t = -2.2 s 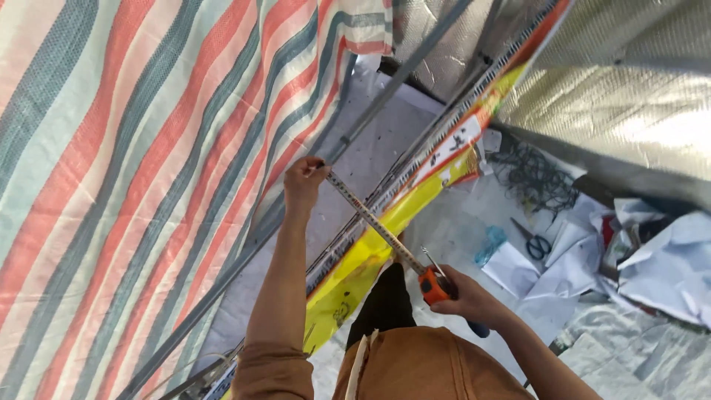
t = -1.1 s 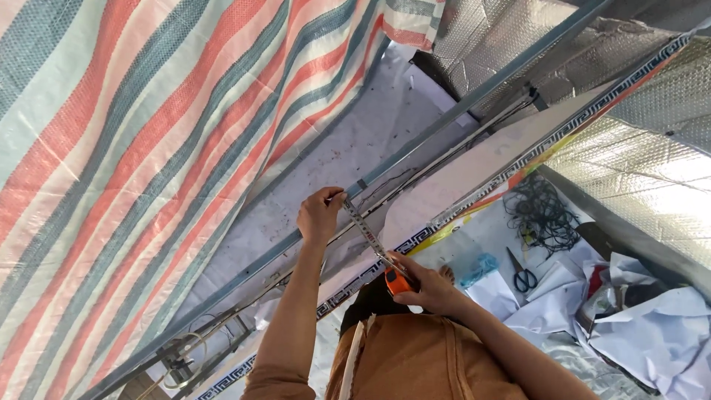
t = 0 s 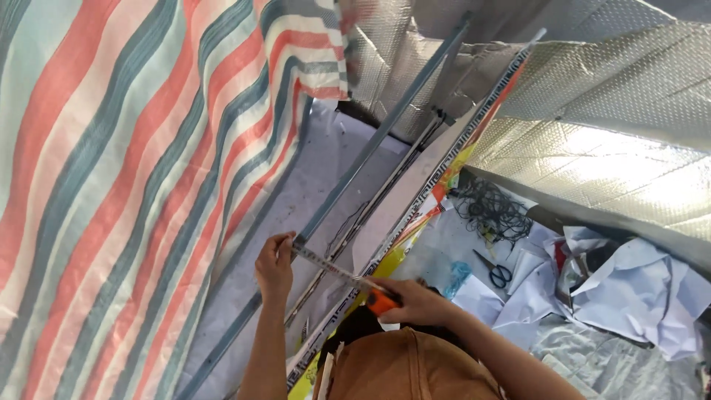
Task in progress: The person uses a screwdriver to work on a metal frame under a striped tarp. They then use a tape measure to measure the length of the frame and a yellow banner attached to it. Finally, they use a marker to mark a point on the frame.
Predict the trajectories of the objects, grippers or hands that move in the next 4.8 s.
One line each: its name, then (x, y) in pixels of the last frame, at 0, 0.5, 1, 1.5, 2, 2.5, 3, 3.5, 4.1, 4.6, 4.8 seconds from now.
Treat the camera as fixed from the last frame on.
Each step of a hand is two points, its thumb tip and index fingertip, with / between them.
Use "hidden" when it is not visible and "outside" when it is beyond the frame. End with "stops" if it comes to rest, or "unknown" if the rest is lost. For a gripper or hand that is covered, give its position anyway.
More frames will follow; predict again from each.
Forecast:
orange tape measure: (383, 300) (475, 264) (459, 192) (446, 174) (434, 211) (384, 367) outside outside outside outside outside
blue-handled screwdriver: hidden (489, 271) (466, 189) (467, 184) (460, 202) (399, 341) outside (273, 391) outside outside outside
left hand: (286, 240)/(290, 236) (352, 164)/(352, 161) (367, 132)/(367, 134) (360, 129)/(361, 129) (380, 210)/(368, 209) outside outside outside outside outside outside
right hand: (384, 320)/(365, 281) (476, 283)/(463, 248) (460, 211)/(450, 177) (455, 194)/(431, 174) (454, 220)/(414, 213) (399, 365)/(367, 359) outside outside outside outside outside

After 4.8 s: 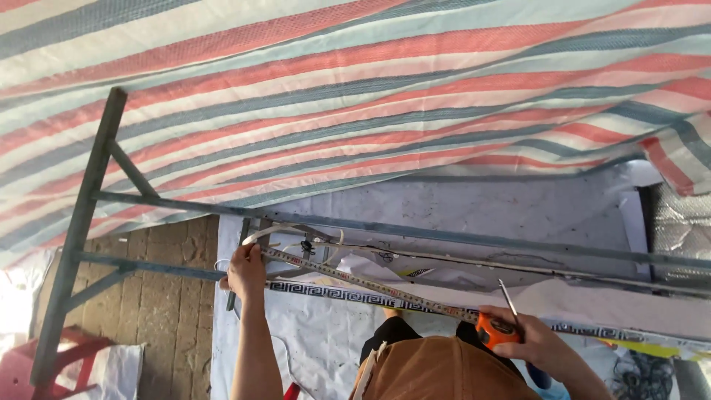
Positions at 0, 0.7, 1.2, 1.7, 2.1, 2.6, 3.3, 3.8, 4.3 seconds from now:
orange tape measure: (498, 331) (470, 363) (439, 375) (437, 384) (373, 374) (380, 338) (379, 334) (390, 338) (442, 332)
blue-handled screwdriver: (523, 339) (477, 358) (446, 371) (443, 379) (378, 376) (382, 366) (387, 354) (402, 357) (454, 359)
left hand: (254, 247)/(255, 247) (263, 256)/(259, 249) (255, 258)/(246, 248) (355, 220)/(355, 204) (378, 214)/(380, 204) (388, 242)/(388, 233) (384, 243)/(386, 234) (396, 244)/(398, 232) (445, 239)/(446, 227)
right hand: (500, 347)/(481, 316) (473, 385)/(457, 340) (445, 399)/(426, 356) outside/(428, 357) (365, 390)/(375, 371) (368, 354)/(386, 323) (367, 343)/(386, 312) (380, 343)/(398, 313) (438, 338)/(451, 310)

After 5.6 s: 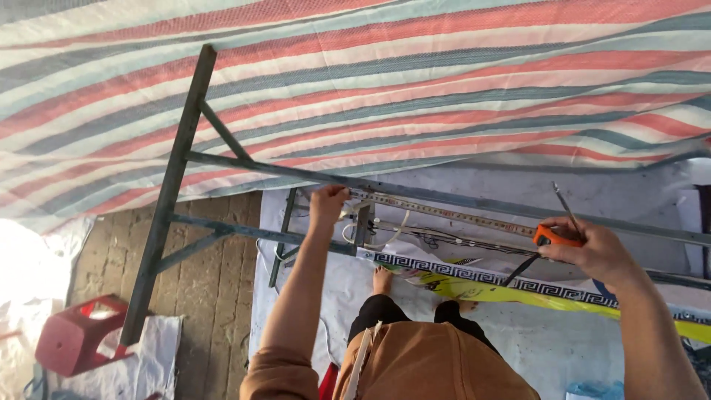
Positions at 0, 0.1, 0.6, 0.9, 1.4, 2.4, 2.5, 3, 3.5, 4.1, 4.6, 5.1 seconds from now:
orange tape measure: (555, 236) (558, 235) (553, 230) (574, 224) outside outside outside outside outside outside outside outside
blue-handled screwdriver: (584, 242) (585, 241) (576, 241) (697, 257) outside outside outside outside outside outside outside outside
left hand: (345, 193)/(346, 190) (348, 193)/(348, 191) (356, 199)/(353, 203) (362, 200)/(354, 202) (350, 188)/(341, 195) outside outside outside outside outside outside outside
right hand: (547, 253)/(544, 228) (547, 251)/(545, 229) (533, 242)/(536, 224) (560, 237)/(564, 222) outside outside outside outside outside outside outside outside

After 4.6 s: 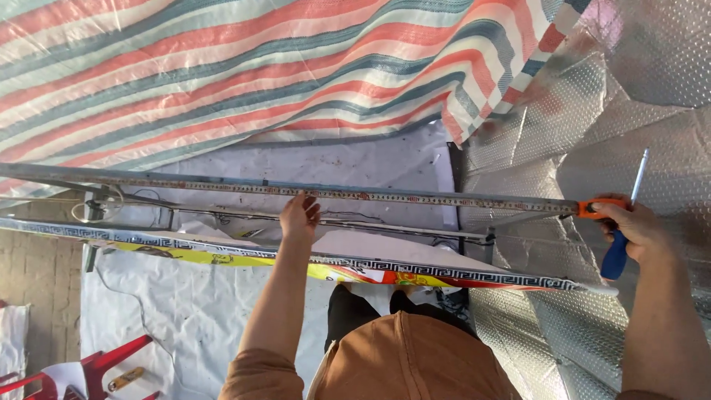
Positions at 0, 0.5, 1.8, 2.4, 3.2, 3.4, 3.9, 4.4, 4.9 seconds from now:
orange tape measure: (599, 208) (593, 214) (381, 289) (233, 294) (380, 356) (357, 337) (328, 314) (324, 320) (325, 331)
blue-handled screwdriver: (624, 226) (623, 230) hidden (267, 298) (389, 383) (367, 356) (341, 326) (334, 331) (332, 349)
left hand: (300, 195)/(304, 196) (278, 197)/(278, 195) (117, 259)/(123, 252) (129, 242)/(146, 238) (288, 272)/(295, 260) (295, 263)/(292, 262) (254, 241)/(261, 235) (143, 254)/(144, 241) (85, 248)/(80, 234)
right hand: (596, 208)/(598, 202) (591, 216)/(593, 205) (384, 314)/(377, 276) (236, 317)/(254, 281) (363, 364)/(375, 333) (340, 346)/(355, 318) (312, 330)/(332, 296) (322, 326)/(318, 303) (327, 326)/(324, 309)

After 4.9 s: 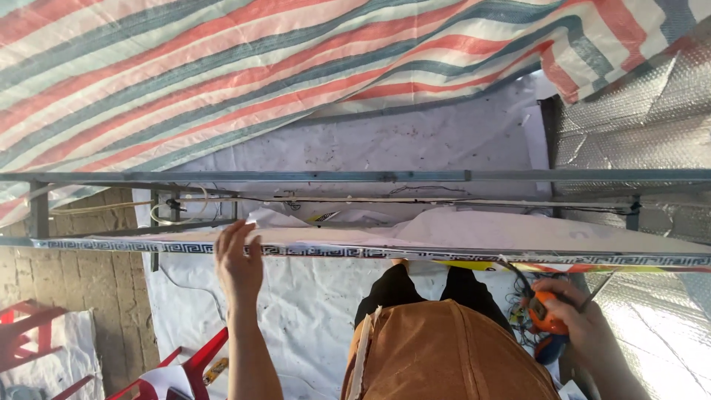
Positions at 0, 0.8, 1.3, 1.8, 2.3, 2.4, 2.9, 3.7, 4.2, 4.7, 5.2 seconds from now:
orange tape measure: (547, 312) hidden hidden hidden hidden hidden (663, 309) (555, 333) outside (114, 367) outside
blue-handled screwdriver: (564, 331) (544, 316) (623, 270) (603, 252) (663, 244) (682, 242) (688, 305) (579, 329) (329, 388) (243, 316) (177, 248)
left hand: (262, 241)/(257, 227) (415, 242)/(413, 242) (433, 239)/(425, 238) (506, 252)/(491, 240) (502, 242)/(492, 240) (504, 242)/(494, 240) (565, 280)/(576, 243) (454, 372)/(462, 362) outside outside (45, 323)/outside
right hand: (549, 306)/(535, 289) (528, 303)/(537, 309) (568, 258)/(564, 243) (557, 248)/(556, 238) (603, 231)/(608, 228) (620, 218)/(625, 219) (653, 291)/(637, 289) (549, 326)/(537, 321) (301, 385)/(302, 389) (220, 315)/(215, 315) (155, 253)/(147, 245)

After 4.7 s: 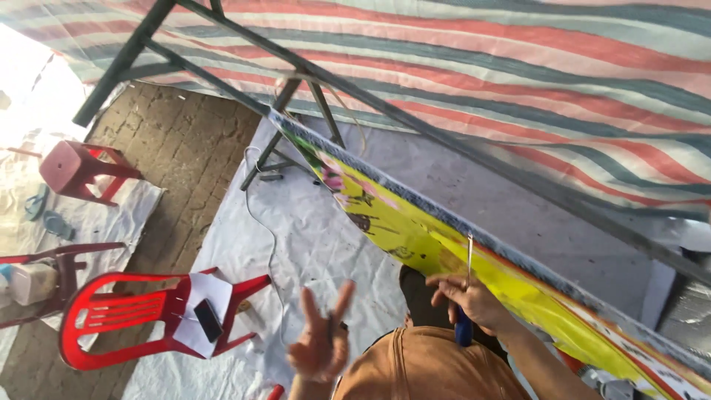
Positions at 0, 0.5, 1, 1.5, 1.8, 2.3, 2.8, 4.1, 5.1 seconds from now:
orange tape measure: (375, 275) (247, 159) (257, 157) (265, 155) (261, 146) (254, 130) (265, 158) (279, 174) (258, 129)
blue-handled screwdriver: (464, 302) (438, 207) (398, 208) (394, 216) (392, 214) (394, 210) (426, 245) (366, 201) (325, 172)
left hand: (296, 347)/(307, 288) (308, 197)/(292, 169) (309, 173)/(306, 155) (315, 169)/(308, 166) (301, 160)/(301, 156) (298, 180)/(302, 167) (304, 175)/(309, 164) (274, 172)/(265, 165) (269, 160)/(270, 150)
right hand: (443, 287)/(429, 282) (410, 198)/(407, 187) (371, 196)/(377, 203) (362, 203)/(368, 201) (366, 203)/(369, 199) (358, 204)/(375, 210) (406, 230)/(406, 224) (335, 192)/(336, 183) (303, 154)/(303, 156)

